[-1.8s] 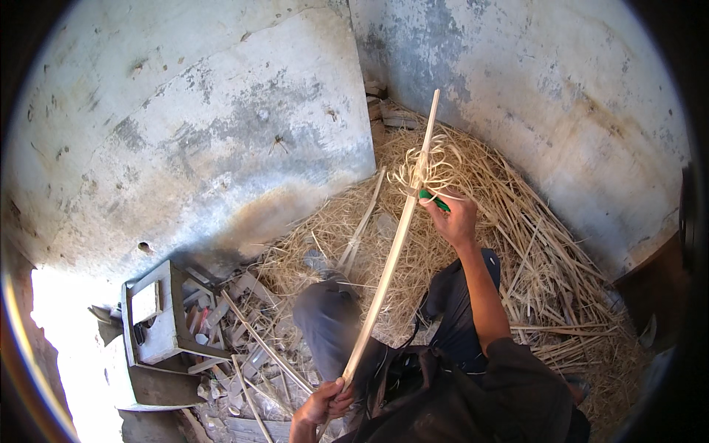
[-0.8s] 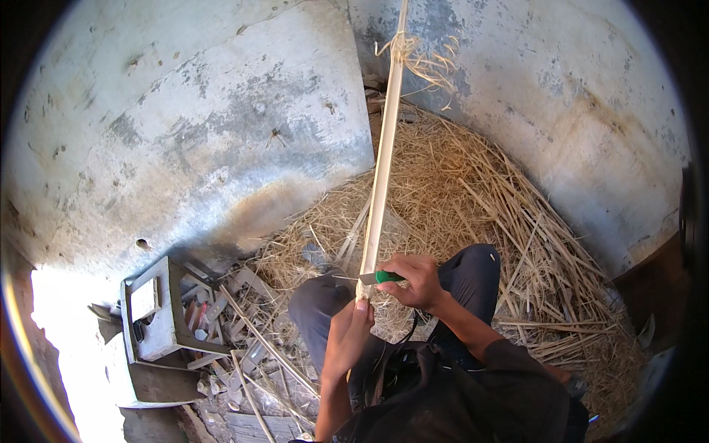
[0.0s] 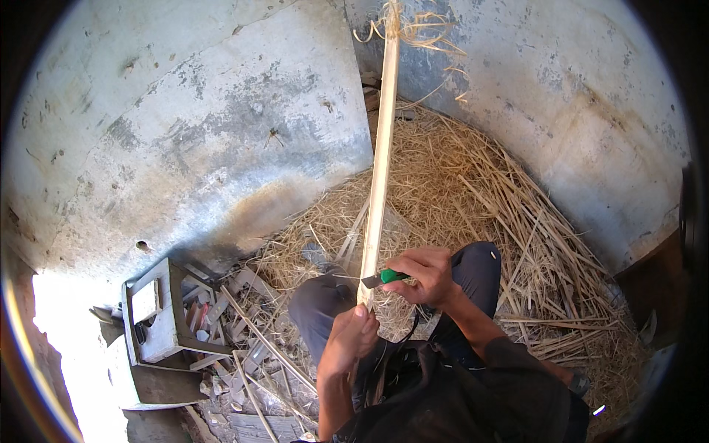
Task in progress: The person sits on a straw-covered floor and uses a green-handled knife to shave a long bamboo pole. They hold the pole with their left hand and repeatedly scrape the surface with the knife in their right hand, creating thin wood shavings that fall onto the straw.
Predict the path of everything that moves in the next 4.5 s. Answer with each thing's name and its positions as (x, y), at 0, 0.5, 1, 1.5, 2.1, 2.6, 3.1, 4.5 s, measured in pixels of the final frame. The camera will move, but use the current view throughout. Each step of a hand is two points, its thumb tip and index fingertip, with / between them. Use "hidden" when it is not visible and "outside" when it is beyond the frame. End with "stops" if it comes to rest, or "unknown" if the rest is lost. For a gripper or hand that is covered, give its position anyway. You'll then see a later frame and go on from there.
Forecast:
long split bamboo pole: (384, 133) (400, 152) (375, 128) (395, 142) (377, 134) (389, 137) (387, 153) (392, 186)
green-handled utility knife: (391, 276) (410, 244) (387, 284) (404, 257) (386, 286) (396, 276) (400, 263) (401, 254)
left hand: (359, 301)/(365, 330) (364, 319)/(365, 345) (357, 303)/(368, 320) (362, 315)/(370, 340) (355, 304)/(371, 320) (365, 308)/(377, 324) (356, 321)/(369, 346) (355, 339)/(360, 365)
right hand: (379, 288)/(388, 268) (400, 256)/(407, 240) (374, 297)/(385, 274) (398, 259)/(406, 246) (376, 296)/(381, 277) (384, 287)/(392, 267) (389, 271)/(396, 254) (389, 262)/(397, 248)

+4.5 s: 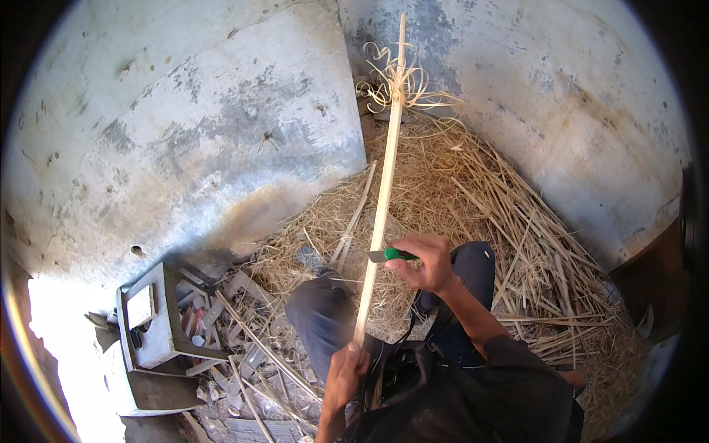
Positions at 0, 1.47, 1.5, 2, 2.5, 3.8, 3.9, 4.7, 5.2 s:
long split bamboo pole: (385, 188) (405, 222) (405, 222) (382, 163) (387, 147) (401, 157) (394, 151) (391, 140) (414, 159)
green-handled utility knife: (395, 255) (444, 174) (441, 178) (388, 280) (387, 287) (421, 243) (410, 265) (390, 288) (432, 227)
left hand: (352, 340)/(358, 365) (351, 365)/(358, 387) (351, 364)/(358, 387) (354, 320)/(366, 343) (358, 312)/(368, 336) (362, 317)/(366, 332) (360, 312)/(366, 326) (363, 310)/(368, 322) (371, 330)/(376, 342)
right hand: (384, 262)/(392, 249) (432, 172)/(426, 177) (429, 176)/(424, 181) (378, 288)/(385, 272) (376, 297)/(386, 278) (409, 250)/(410, 246) (400, 270)/(404, 260) (378, 300)/(388, 279) (416, 237)/(422, 231)

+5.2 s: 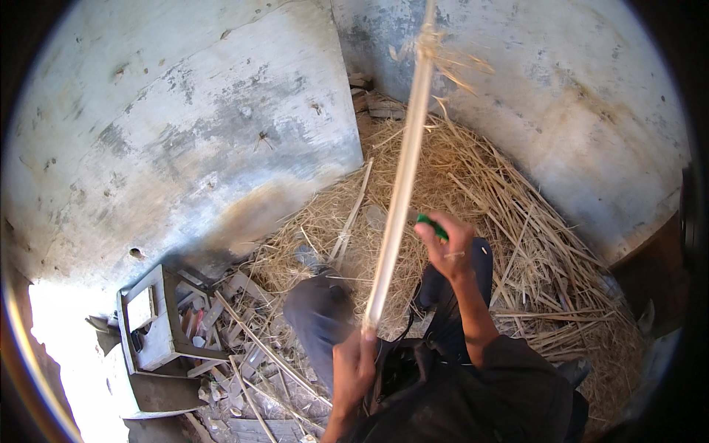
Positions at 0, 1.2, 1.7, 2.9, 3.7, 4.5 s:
long split bamboo pole: (410, 155) (382, 136) (386, 134) (405, 187) (405, 168) (394, 154)
green-handled utility knife: (429, 224) (386, 285) (390, 279) (437, 194) (432, 232) (391, 277)
left hand: (369, 328)/(374, 340) (358, 313)/(363, 322) (361, 318)/(365, 331) (366, 353)/(366, 363) (373, 325)/(368, 327) (366, 297)/(374, 307)
right hand: (412, 234)/(419, 228) (373, 298)/(383, 276) (378, 291)/(390, 272) (424, 199)/(425, 195) (395, 240)/(394, 227) (378, 290)/(384, 269)

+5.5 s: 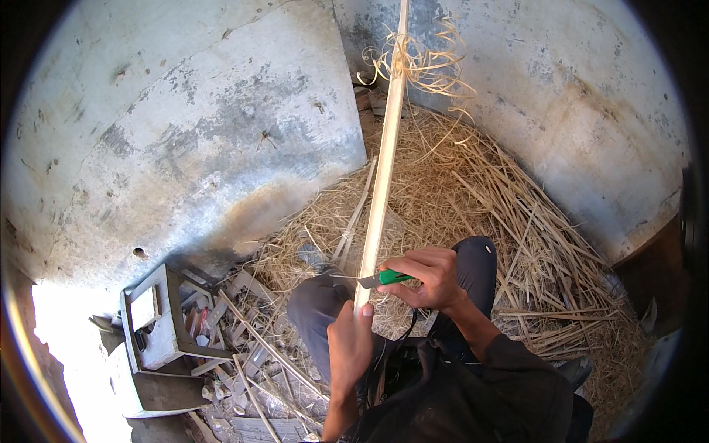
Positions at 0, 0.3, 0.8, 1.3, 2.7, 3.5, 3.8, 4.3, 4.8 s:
long split bamboo pole: (388, 153) (390, 158) (408, 196) (379, 164) (383, 150) (379, 160) (380, 153) (379, 155) (384, 160)
green-handled utility knife: (390, 277) (393, 272) (441, 203) (405, 267) (386, 288) (393, 276) (385, 289) (385, 286) (390, 276)
left hand: (364, 304)/(366, 315) (365, 311)/(366, 324) (374, 341)/(373, 348) (365, 318)/(364, 328) (369, 304)/(369, 316) (366, 310)/(365, 317) (367, 306)/(364, 310) (364, 310)/(365, 320) (365, 316)/(365, 327)
right hand: (379, 287)/(387, 267) (383, 281)/(390, 261) (425, 207)/(429, 201) (393, 274)/(397, 258) (375, 300)/(387, 279) (381, 286)/(389, 268) (372, 300)/(381, 278) (372, 297)/(383, 277) (377, 287)/(390, 267)

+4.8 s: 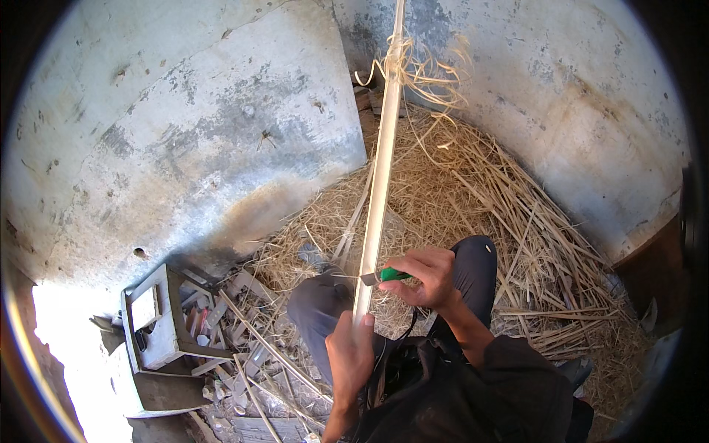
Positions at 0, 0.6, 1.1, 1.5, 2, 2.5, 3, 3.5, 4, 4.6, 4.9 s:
long split bamboo pole: (384, 159) (382, 169) (393, 182) (418, 203) (402, 184) (391, 173) (384, 162) (383, 164) (382, 168) (380, 189) (383, 200)
green-handled utility knife: (391, 275) (391, 267) (412, 236) (436, 207) (426, 235) (416, 257) (395, 272) (395, 270) (394, 270) (401, 251) (404, 243)
left hand: (365, 315)/(365, 326) (363, 323)/(363, 336) (370, 340)/(365, 351) (378, 346)/(372, 351) (380, 313)/(367, 310) (373, 288)/(377, 297) (366, 287)/(377, 297) (364, 289)/(375, 300) (360, 296)/(371, 310) (360, 313)/(369, 326) (362, 318)/(371, 332)
right hand: (377, 286)/(391, 266) (379, 277)/(390, 257) (402, 234)/(410, 219) (435, 203)/(422, 211) (392, 242)/(391, 230) (397, 265)/(401, 246) (383, 284)/(387, 262) (383, 283)/(388, 258) (383, 282)/(389, 257) (388, 262)/(393, 242) (393, 252)/(398, 233)

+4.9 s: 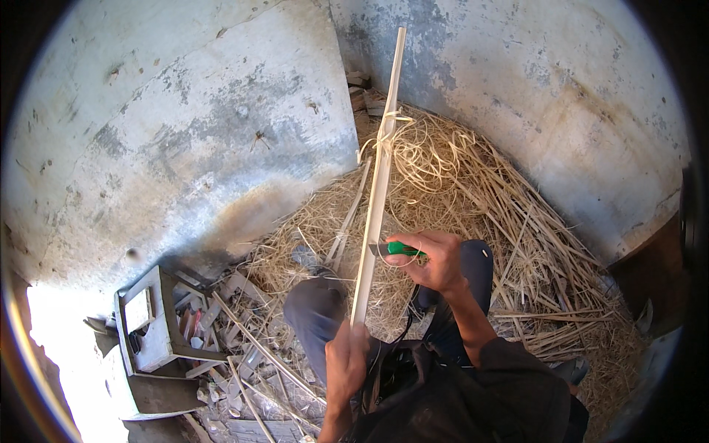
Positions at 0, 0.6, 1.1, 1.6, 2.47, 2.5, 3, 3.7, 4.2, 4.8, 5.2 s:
long split bamboo pole: (377, 204) (382, 226) (383, 235) (384, 212) (368, 181) (368, 183) (361, 194) (377, 194) (386, 181) (381, 189) (388, 202)
green-handled utility knife: (399, 248) (413, 217) (424, 208) (408, 237) (457, 238) (463, 236) (422, 248) (414, 241) (394, 277) (390, 275) (405, 252)
left hand: (356, 324)/(365, 337) (361, 337)/(368, 347) (361, 342)/(369, 354) (359, 319)/(369, 337) (358, 295)/(356, 306) (358, 295)/(356, 306) (350, 295)/(354, 304) (355, 297)/(365, 310) (358, 296)/(372, 313) (353, 300)/(370, 319) (360, 314)/(366, 331)
right hand: (387, 258)/(392, 238) (399, 222)/(404, 208) (408, 204)/(401, 209) (407, 238)/(390, 235) (470, 230)/(455, 218) (476, 229)/(461, 216) (416, 252)/(420, 245) (404, 246)/(408, 243) (381, 286)/(388, 268) (380, 285)/(390, 266) (395, 260)/(403, 245)

